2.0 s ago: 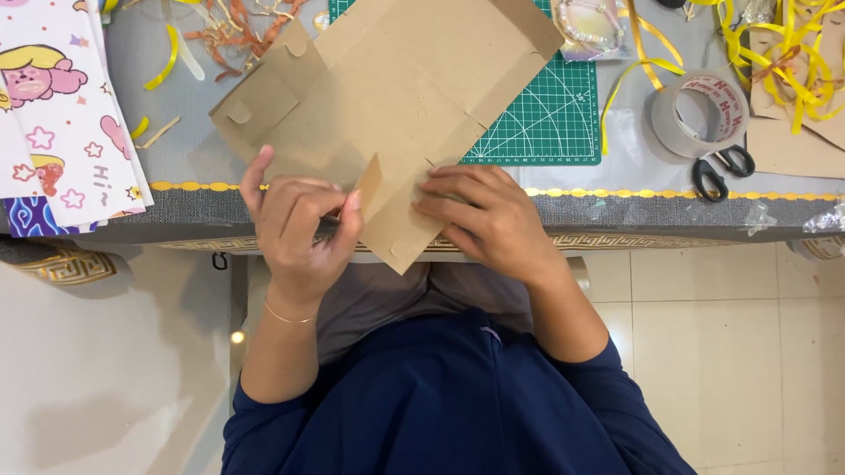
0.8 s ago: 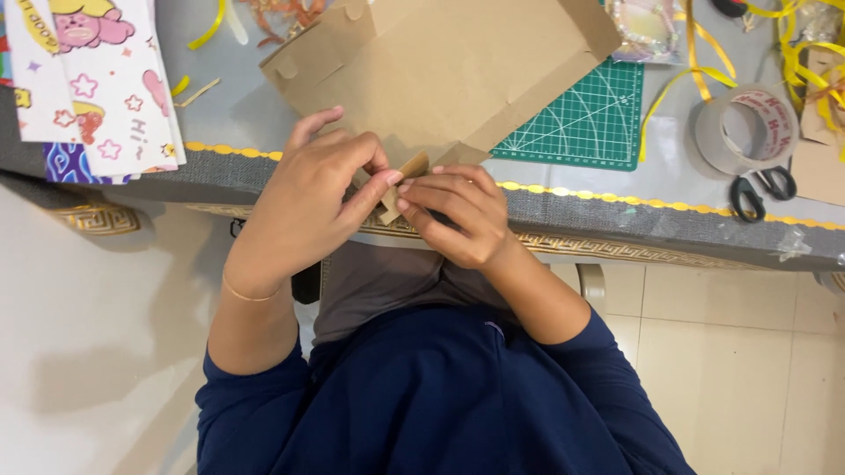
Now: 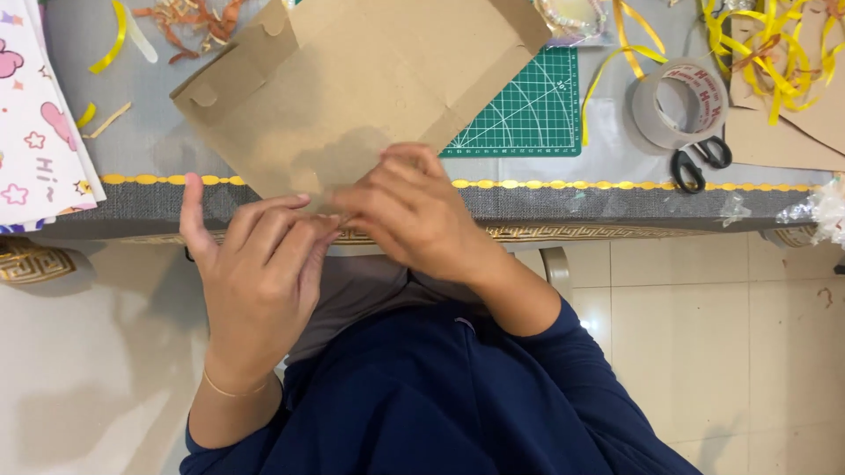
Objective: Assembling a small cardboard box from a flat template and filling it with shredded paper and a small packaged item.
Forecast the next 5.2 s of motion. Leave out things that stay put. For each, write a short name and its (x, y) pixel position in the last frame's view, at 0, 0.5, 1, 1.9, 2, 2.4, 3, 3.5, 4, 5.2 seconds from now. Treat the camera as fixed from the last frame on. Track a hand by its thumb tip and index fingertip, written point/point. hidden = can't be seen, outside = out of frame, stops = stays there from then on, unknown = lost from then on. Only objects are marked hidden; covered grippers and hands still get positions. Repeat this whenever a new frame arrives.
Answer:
brown cardboard box: (363, 86) (326, 112) (431, 107) (411, 100) (408, 98) (406, 89) (407, 92) (406, 92) (386, 97) (388, 78)
left hand: (322, 215)/(324, 230) (196, 228)/(225, 248) (356, 183)/(367, 176) (402, 185)/(399, 200) (403, 185)/(399, 203) (410, 170)/(407, 187) (419, 176)/(415, 178) (401, 212)/(379, 179) (293, 194)/(279, 128) (296, 157)/(244, 132)
right hand: (343, 211)/(347, 196) (454, 148)/(422, 144) (472, 173)/(480, 178) (420, 163)/(434, 171) (423, 162)/(433, 171) (425, 158)/(434, 168) (455, 168)/(437, 168) (458, 153)/(450, 168) (508, 119)/(517, 73) (484, 146)/(543, 95)

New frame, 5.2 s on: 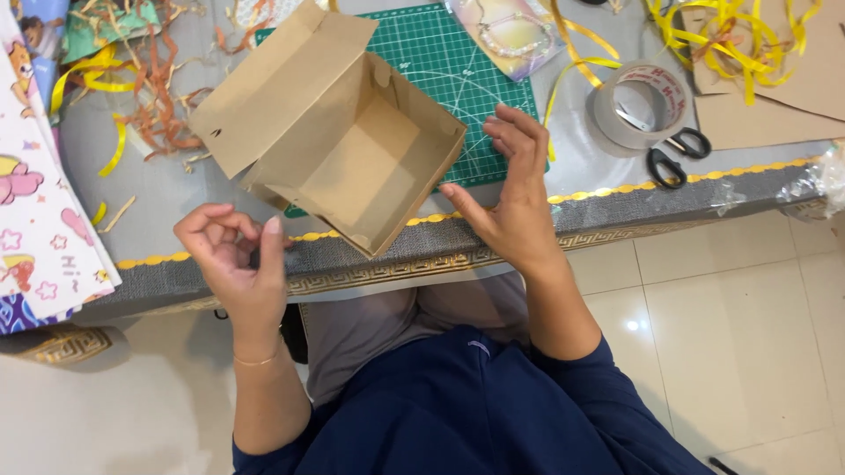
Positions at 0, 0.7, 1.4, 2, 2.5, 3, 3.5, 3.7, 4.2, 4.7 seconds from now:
brown cardboard box: (341, 139) (338, 141) (364, 156) (360, 166) (356, 167) (350, 161) (355, 158) (354, 155) (357, 164) (366, 168)
left hand: (275, 220)/(225, 207) (293, 213)/(240, 174) (321, 233)/(332, 228) (338, 226)/(338, 233) (337, 217)/(337, 216) (371, 221)/(370, 237) (373, 219)/(370, 237) (377, 222)/(375, 236) (382, 231)/(381, 243) (360, 240)/(342, 203)
right hand: (444, 181)/(485, 128) (449, 209)/(474, 160) (460, 237)/(456, 243) (399, 243)/(393, 253) (396, 265)/(395, 272) (397, 252)/(390, 252) (392, 241)/(387, 249) (395, 233)/(387, 244) (398, 226)/(401, 232) (394, 227)/(390, 235)

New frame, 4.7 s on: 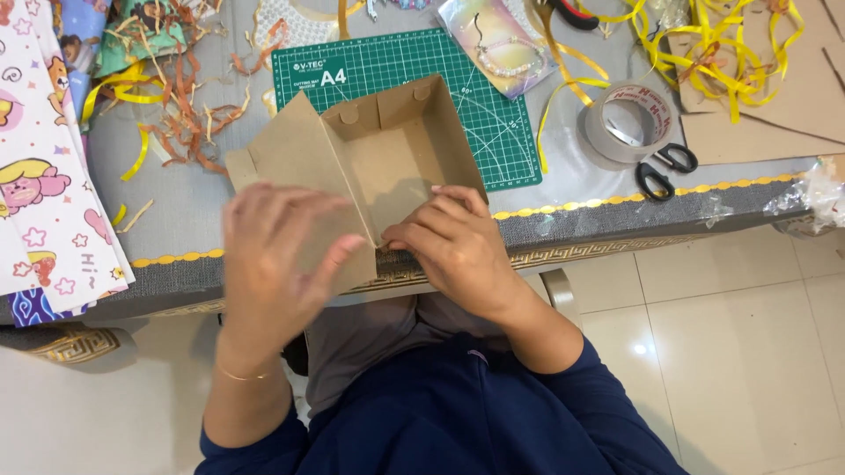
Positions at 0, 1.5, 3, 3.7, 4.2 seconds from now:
brown cardboard box: (367, 174) (370, 119) (374, 118) (377, 122) (379, 98)
left hand: (360, 238)/(345, 205) (325, 35)/(329, 24) (330, 35)/(328, 30) (331, 32)/(329, 17) (261, 25)/(270, 46)
right hand: (392, 229)/(388, 236) (385, 44)/(377, 42) (386, 45)/(374, 42) (385, 33)/(371, 33) (370, 19)/outside

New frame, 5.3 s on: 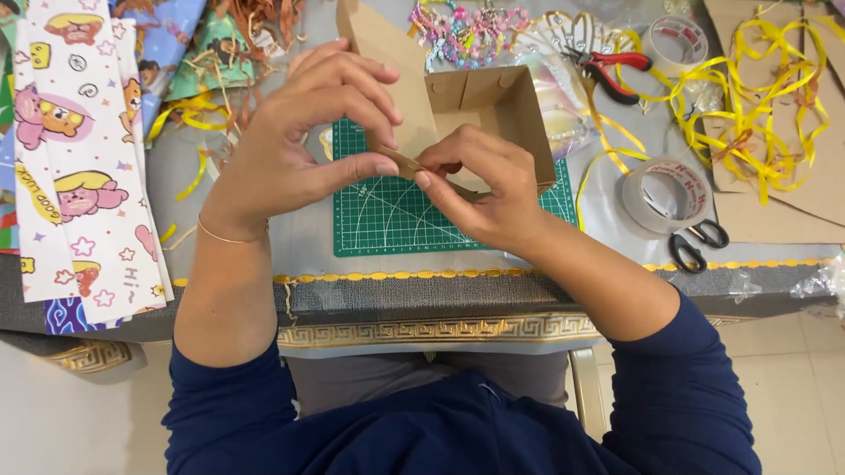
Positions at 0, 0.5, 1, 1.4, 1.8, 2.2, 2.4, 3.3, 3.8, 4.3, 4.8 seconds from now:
brown cardboard box: (449, 112) (446, 103) (457, 107) (459, 110) (461, 108) (465, 102) (460, 100) (512, 135) (482, 128) (499, 109) (477, 92)
left hand: (400, 165)/(386, 152) (389, 115)/(369, 130) (417, 151)/(408, 155) (424, 155)/(409, 161) (423, 163)/(410, 159) (427, 171)/(421, 144) (427, 182)/(424, 131) (411, 226)/(446, 151) (471, 192)/(458, 179) (490, 128)/(464, 131) (483, 139)/(473, 134)
right hand: (420, 171)/(423, 172) (423, 172)/(421, 174) (428, 177)/(424, 179) (428, 177)/(430, 184) (429, 175)/(428, 180) (426, 169)/(436, 182) (423, 172)/(436, 180) (632, 116)/(638, 124) unknown

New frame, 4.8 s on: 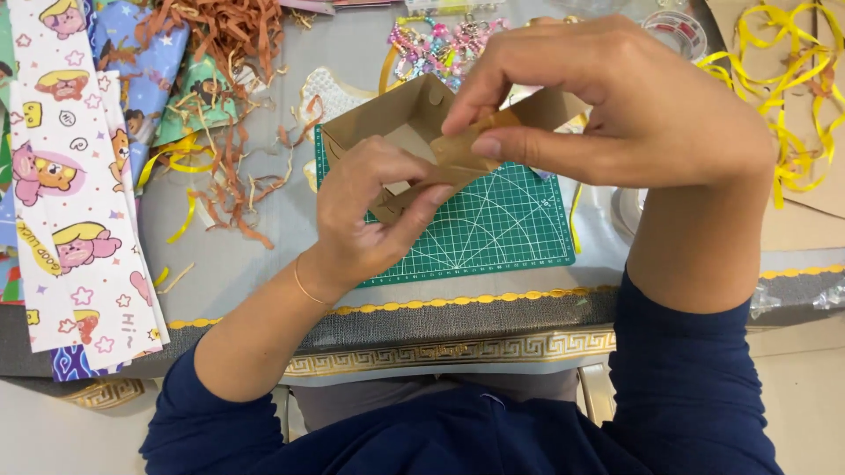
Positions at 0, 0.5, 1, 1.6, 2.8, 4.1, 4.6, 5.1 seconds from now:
brown cardboard box: (429, 142) (401, 161) (406, 172) (412, 171) (446, 153) (423, 121) (413, 137) (416, 139)
left hand: (444, 186)/(433, 181) (443, 215)/(428, 216) (447, 264)/(439, 260) (450, 253)/(447, 265) (388, 229)/(406, 201) (386, 138)/(363, 100) (347, 92)/(355, 117) (261, 49)/(256, 44)
right hand: (479, 143)/(459, 130) (460, 203)/(442, 204) (471, 236)/(453, 242) (469, 243)/(453, 243) (494, 244)/(456, 239) unknown

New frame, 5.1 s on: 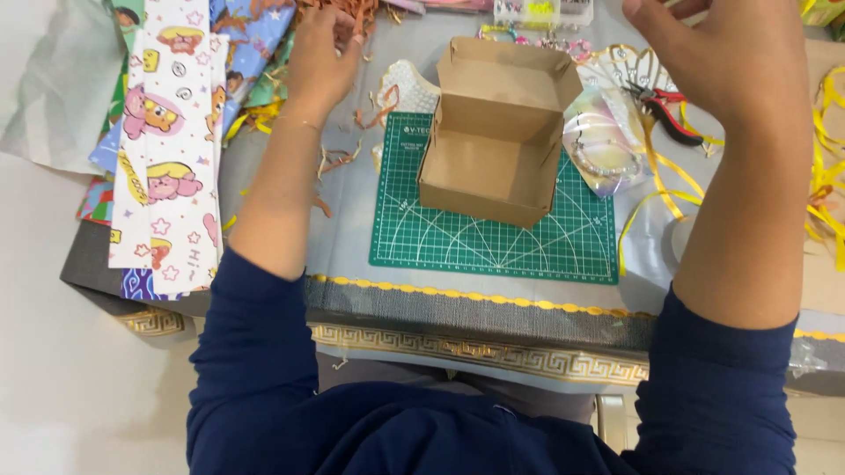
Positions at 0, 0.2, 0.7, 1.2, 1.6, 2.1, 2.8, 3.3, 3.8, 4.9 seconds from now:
bunch of orange-brown shredded paper: (337, 13) outside outside outside (524, 45) (564, 31) (505, 133) (501, 137) (488, 137) (475, 118)
left hand: (357, 36)/(354, 31) (368, 32)/outside (322, 4)/outside outside (510, 67)/(514, 48) (468, 102)/(464, 81) (455, 116)/(464, 123) (462, 109)/(452, 119) (418, 97)/(429, 100) (487, 107)/(490, 101)
right hand: (643, 3)/outside (646, 7)/outside (646, 14)/outside (608, 33)/outside (481, 108)/(490, 49) (605, 36)/(594, 28) (538, 152)/(510, 69) (508, 115)/(508, 101) (550, 135)/(518, 119) (462, 117)/(465, 97)

